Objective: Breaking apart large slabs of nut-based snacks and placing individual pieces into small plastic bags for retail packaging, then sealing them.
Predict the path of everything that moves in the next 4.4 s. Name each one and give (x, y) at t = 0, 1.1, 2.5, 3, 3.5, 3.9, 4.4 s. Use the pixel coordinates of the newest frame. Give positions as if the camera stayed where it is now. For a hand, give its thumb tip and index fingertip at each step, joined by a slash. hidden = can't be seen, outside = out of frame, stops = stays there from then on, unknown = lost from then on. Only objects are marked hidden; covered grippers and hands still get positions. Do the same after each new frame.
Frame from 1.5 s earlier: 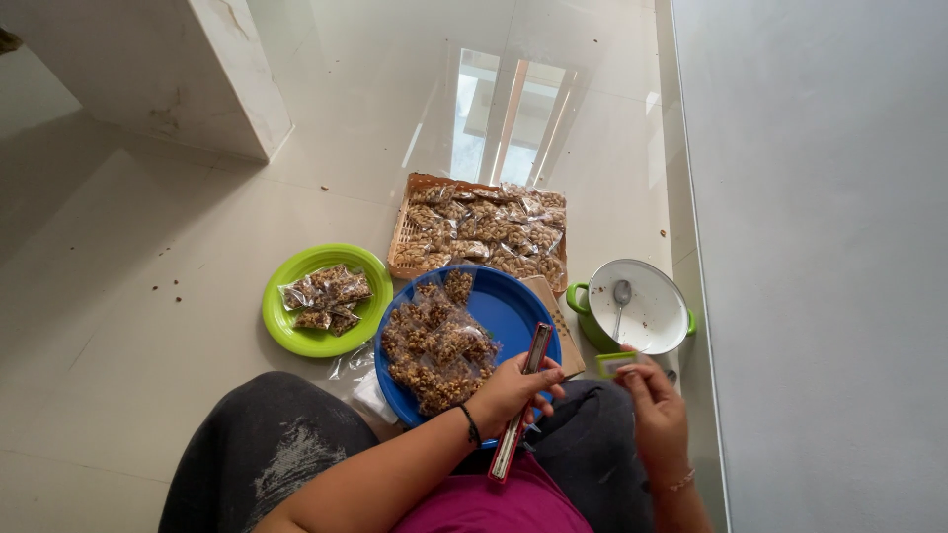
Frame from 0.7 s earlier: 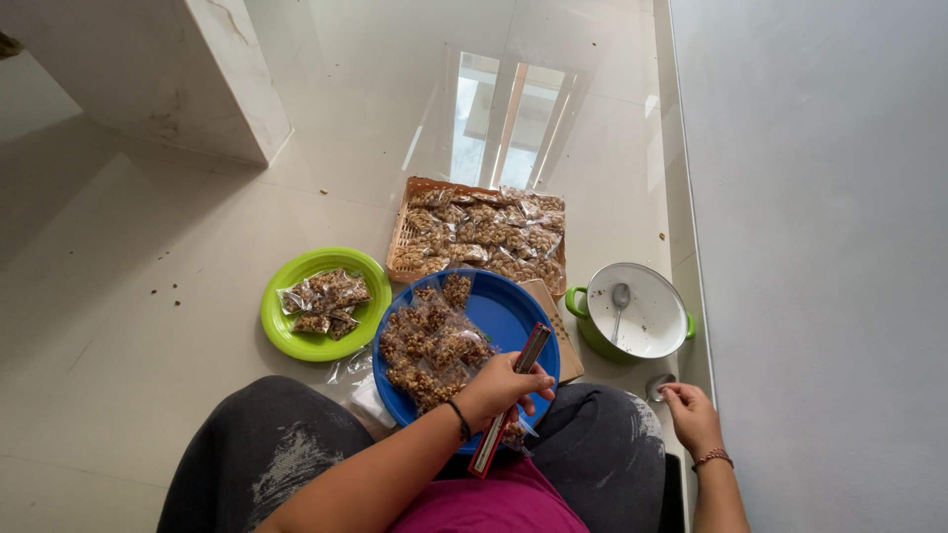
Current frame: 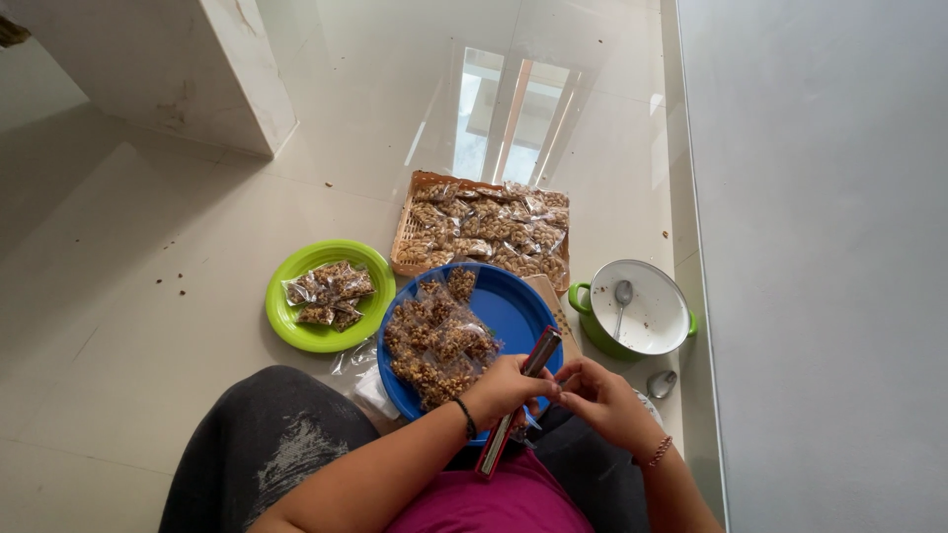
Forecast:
red stapler: (518, 401) (513, 414) (518, 388) (546, 380) (619, 360) (588, 370) (570, 350)
left hand: (558, 389)/(552, 386) (565, 399)/(553, 392) (551, 343)/(540, 363) (537, 338)/(551, 370) (481, 293)/(481, 297) (464, 318)/(460, 320) (471, 318)/(476, 316)
right hand: (555, 396)/(556, 388) (566, 351)/(555, 359) (502, 454)/(503, 443) (561, 392)/(617, 349) (655, 346)/(613, 330) (579, 349)/(572, 342) (540, 347)/(548, 354)

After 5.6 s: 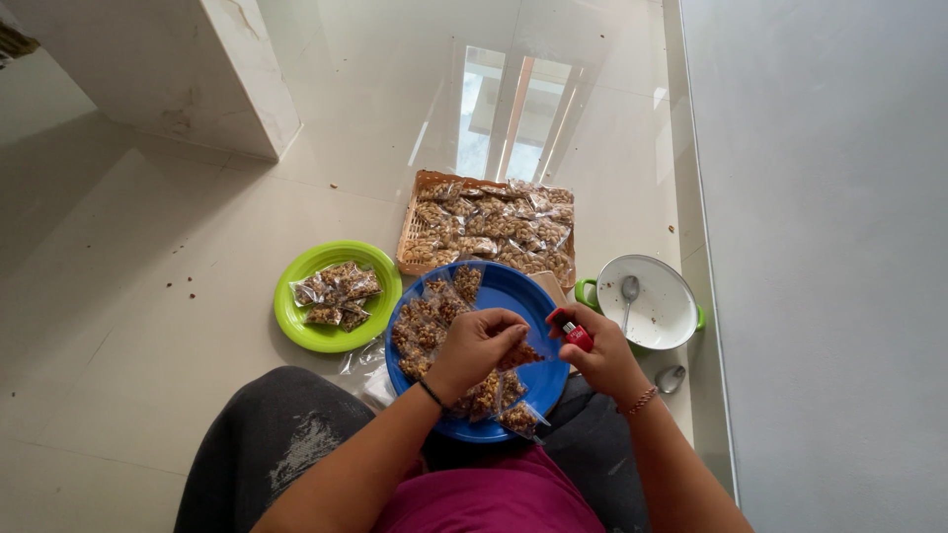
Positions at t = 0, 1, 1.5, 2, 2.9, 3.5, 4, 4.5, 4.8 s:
red stapler: (572, 332) hidden hidden hidden hidden (564, 346) (557, 354) stops
small clear bag of nut snack: (515, 354) (533, 375) (529, 380) (529, 368) (530, 349) (522, 330) (523, 337) (500, 317) (447, 284)
left hand: (523, 320)/(528, 324) (548, 354)/(552, 349) (544, 355)/(551, 353) (567, 373)/(553, 381) (537, 361)/(544, 347) (542, 345)/(531, 313) (526, 351)/(518, 351) (507, 331)/(506, 318) (452, 291)/(452, 285)
right hand: (557, 349)/(548, 325) (549, 346)/(565, 345) (545, 353)/(563, 352) (541, 345)/(559, 345) (546, 322)/(558, 329) (529, 348)/(546, 329) (526, 352)/(541, 332) (517, 363)/(529, 340) (527, 359)/(540, 340)

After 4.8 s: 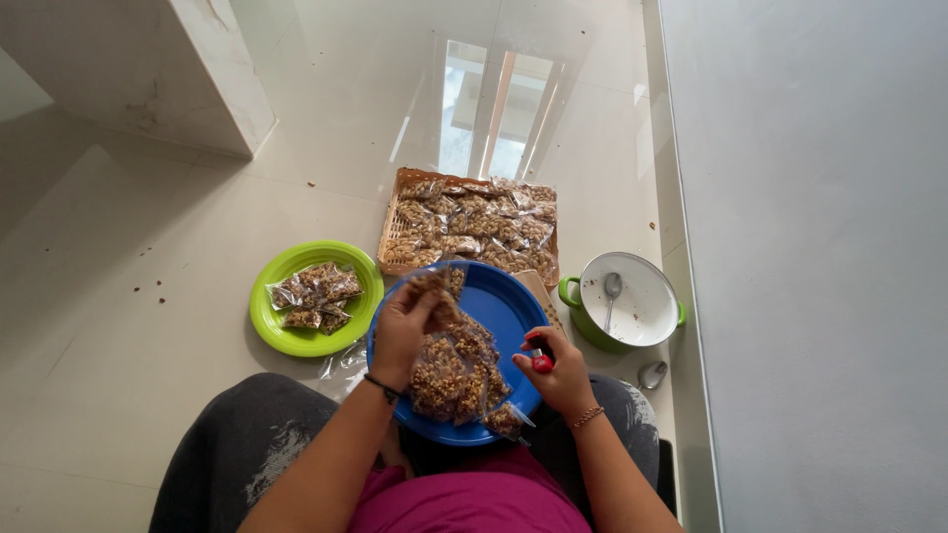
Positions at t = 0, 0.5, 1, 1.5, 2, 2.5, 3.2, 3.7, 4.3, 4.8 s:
red stapler: (539, 358) (542, 354) (540, 372) (534, 423) (568, 365) (532, 356) (528, 381) stops
small clear bag of nut snack: (431, 284) (311, 303) (320, 302) (326, 290) (330, 306) stops
small clear bag of nut snack: (505, 422) (505, 422) (505, 422) (505, 422) (528, 387) (487, 336) (495, 343) (513, 346) stops
left hand: (436, 290)/(436, 285) (340, 305)/(319, 299) (335, 308)/(306, 291) (340, 286)/(324, 269) (542, 434)/(550, 342) (509, 346)/(506, 321) (509, 344)/(514, 324) (504, 333)/(502, 318) (517, 319)/(506, 309) (513, 316)/(515, 318)
right hand: (513, 359)/(526, 339) (519, 353)/(528, 336) (526, 382)/(524, 364) (539, 419)/(526, 411) (550, 377)/(545, 354) (511, 352)/(530, 344) (527, 340)/(523, 329) (533, 333)/(529, 335) (536, 318)/(536, 322) (525, 324)/(522, 315)

